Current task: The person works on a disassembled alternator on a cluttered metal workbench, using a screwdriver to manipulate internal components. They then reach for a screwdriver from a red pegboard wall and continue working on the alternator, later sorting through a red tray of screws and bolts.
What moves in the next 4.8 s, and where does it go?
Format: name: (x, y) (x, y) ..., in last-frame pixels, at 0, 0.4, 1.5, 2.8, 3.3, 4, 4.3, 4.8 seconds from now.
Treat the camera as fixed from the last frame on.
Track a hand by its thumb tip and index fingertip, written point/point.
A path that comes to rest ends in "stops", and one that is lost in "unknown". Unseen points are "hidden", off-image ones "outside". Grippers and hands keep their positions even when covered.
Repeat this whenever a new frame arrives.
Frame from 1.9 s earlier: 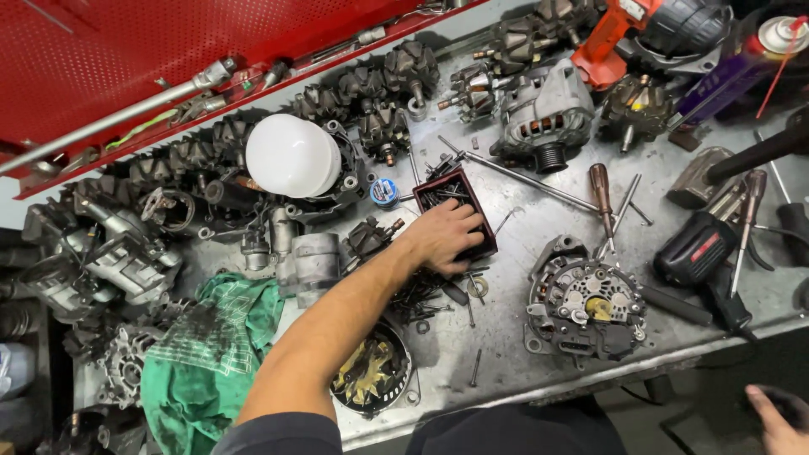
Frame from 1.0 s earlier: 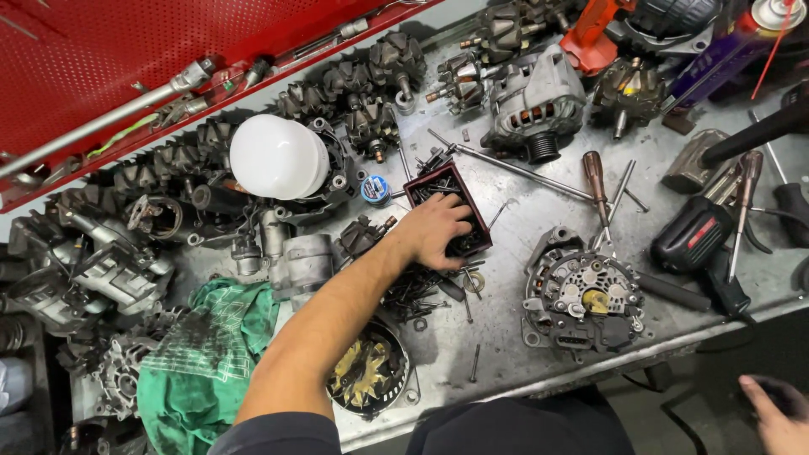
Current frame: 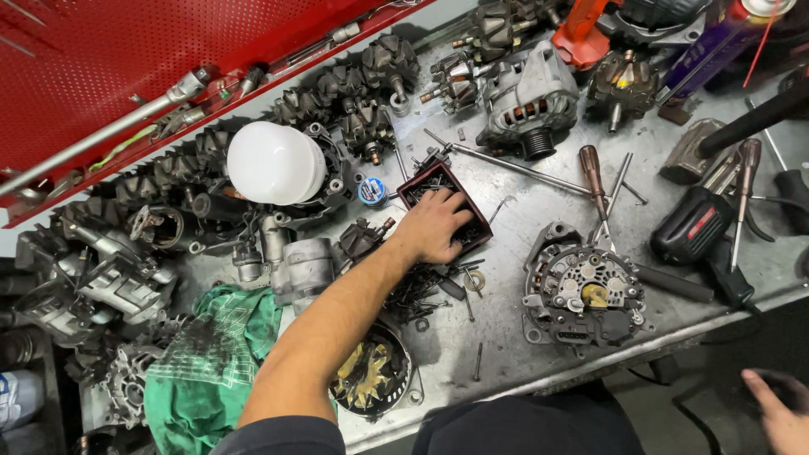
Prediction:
left hand: (456, 244)/(461, 218) (455, 239)/(462, 220) (458, 240)/(459, 214) (456, 242)/(464, 207) (457, 228)/(465, 212) (453, 215)/(453, 209) (466, 232)/(457, 196) (437, 199)/(442, 185)

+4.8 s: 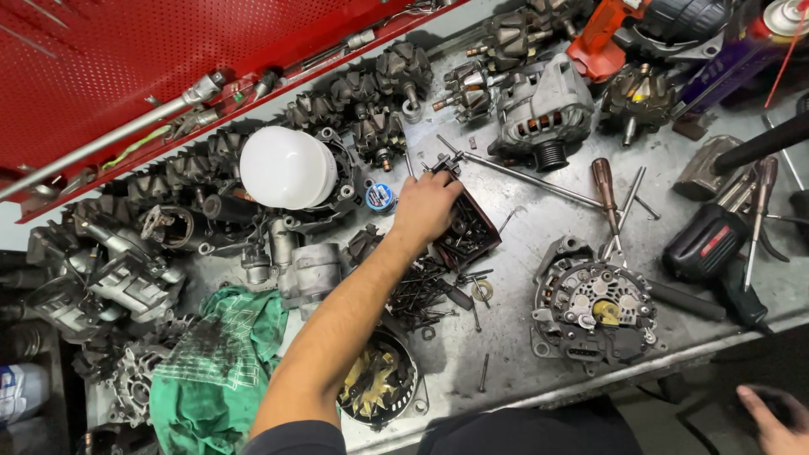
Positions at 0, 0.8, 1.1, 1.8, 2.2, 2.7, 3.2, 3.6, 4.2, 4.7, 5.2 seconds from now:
left hand: (446, 203)/(451, 189) (468, 246)/(470, 175) (456, 218)/(451, 173) (460, 230)/(459, 179) (467, 222)/(464, 182) (467, 234)/(474, 190) (457, 230)/(475, 202) (462, 202)/(459, 173) (482, 255)/(447, 200) (471, 226)/(455, 205) (463, 225)/(457, 207)
right hand: (745, 392)/(752, 390) (747, 386)/(753, 383) (751, 386)/(754, 383) (733, 386)/(738, 382) (736, 386)/(741, 382) (735, 390)/(741, 386) (728, 394)/(735, 390) (715, 397)/(722, 394) (715, 385)/(723, 381) (718, 388)/(727, 383) (729, 395)/(733, 390)

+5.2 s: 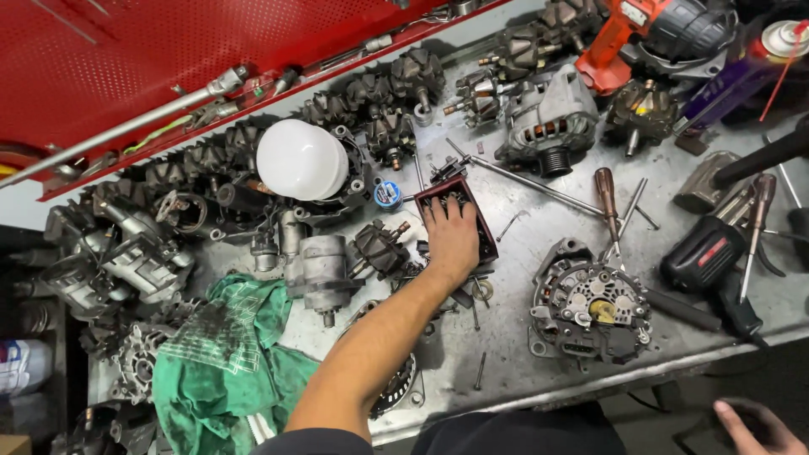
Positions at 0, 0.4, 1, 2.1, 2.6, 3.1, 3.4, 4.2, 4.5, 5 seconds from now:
red tray of screws: (456, 222) (455, 230) (454, 232) (462, 228) (469, 223) (461, 219) (457, 215) (441, 207) stops
left hand: (469, 228)/(464, 210) (459, 234)/(464, 216) (410, 286)/(427, 265) (495, 269)/(470, 201) (501, 264)/(488, 225) (450, 256)/(438, 230) (444, 255)/(427, 226) (436, 250)/(417, 218) stops
right hand: (722, 412)/(727, 408) (736, 412)/(741, 409) (729, 396)/(731, 394) unknown

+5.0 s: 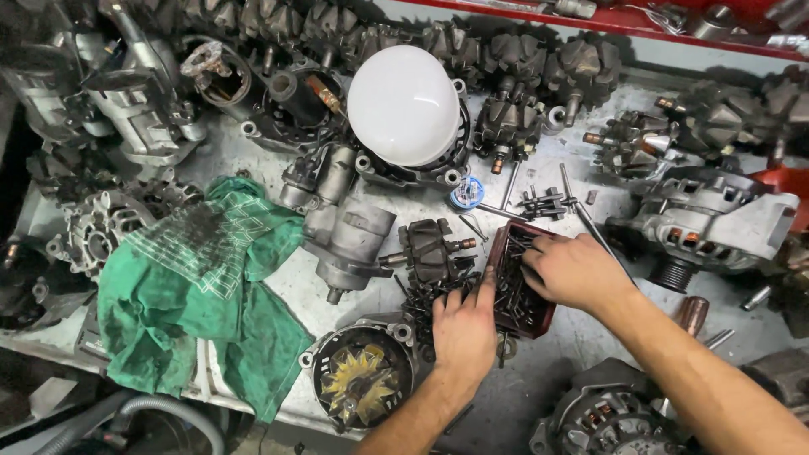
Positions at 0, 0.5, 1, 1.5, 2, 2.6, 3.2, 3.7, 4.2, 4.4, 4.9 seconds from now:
red tray of screws: (525, 278) (522, 277) (518, 281) (603, 356) (634, 344) (496, 369) (520, 346) (534, 327) stops
left hand: (484, 314)/(486, 268) (485, 315)/(485, 267) (481, 318)/(486, 271) (562, 376)/(558, 334) outside outside outside/(472, 439) (498, 379)/(479, 362) (504, 369)/(501, 340) (500, 365)/(498, 338) (504, 370)/(502, 342)
right hand: (530, 271)/(545, 266) (536, 262)/(553, 258) (517, 286)/(523, 270) (606, 369)/(594, 319) (605, 350)/(616, 313) (519, 337)/(523, 317) (547, 318)/(567, 311) (569, 299)/(580, 286) (540, 331)/(543, 326) (556, 326)/(562, 329) (555, 307)/(554, 304)

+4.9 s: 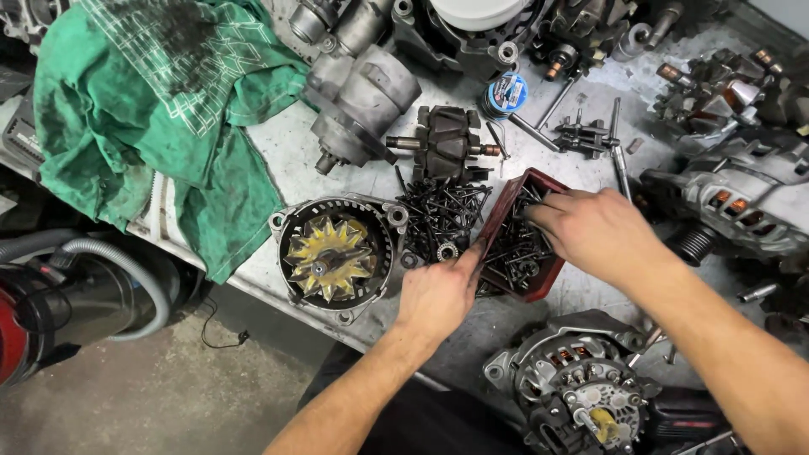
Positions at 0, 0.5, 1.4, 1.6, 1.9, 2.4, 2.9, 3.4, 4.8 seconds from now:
right hand: (548, 225)/(547, 223) (572, 217)/(567, 216) (568, 220)/(579, 218) (558, 213)/(563, 213) (581, 220)/(579, 211) (539, 224)/(544, 219) (563, 236)/(567, 223) (575, 238)/(576, 229) (553, 213)/(557, 210)

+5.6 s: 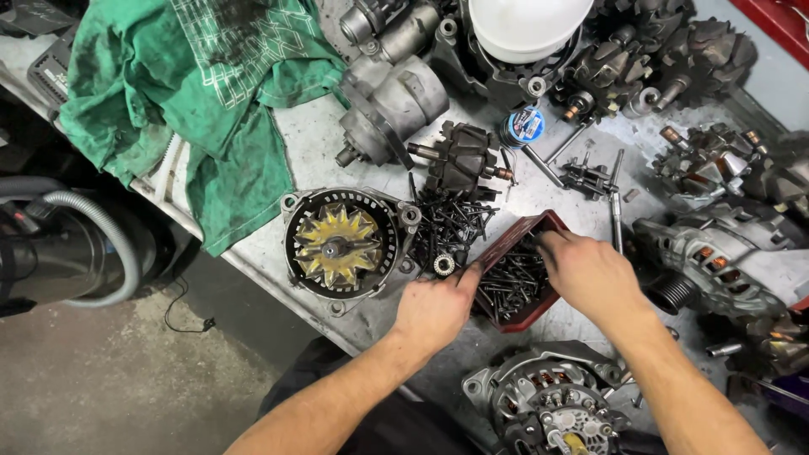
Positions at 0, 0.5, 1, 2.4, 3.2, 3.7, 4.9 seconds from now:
red tray of screws: (521, 270) (524, 270) (523, 273) (520, 271) (519, 270) (522, 275) (543, 277)
left hand: (461, 289)/(474, 262) (462, 287)/(473, 262) (461, 289)/(468, 260) (462, 288)/(474, 263) (460, 285)/(475, 262) (474, 296)/(479, 269) (471, 294)/(476, 285)
right hand: (548, 255)/(551, 253) (557, 251)/(558, 243) (564, 262)/(560, 256) (540, 254)/(546, 253) (535, 253)/(544, 250) (563, 282)/(554, 287) (521, 321)/(517, 303)

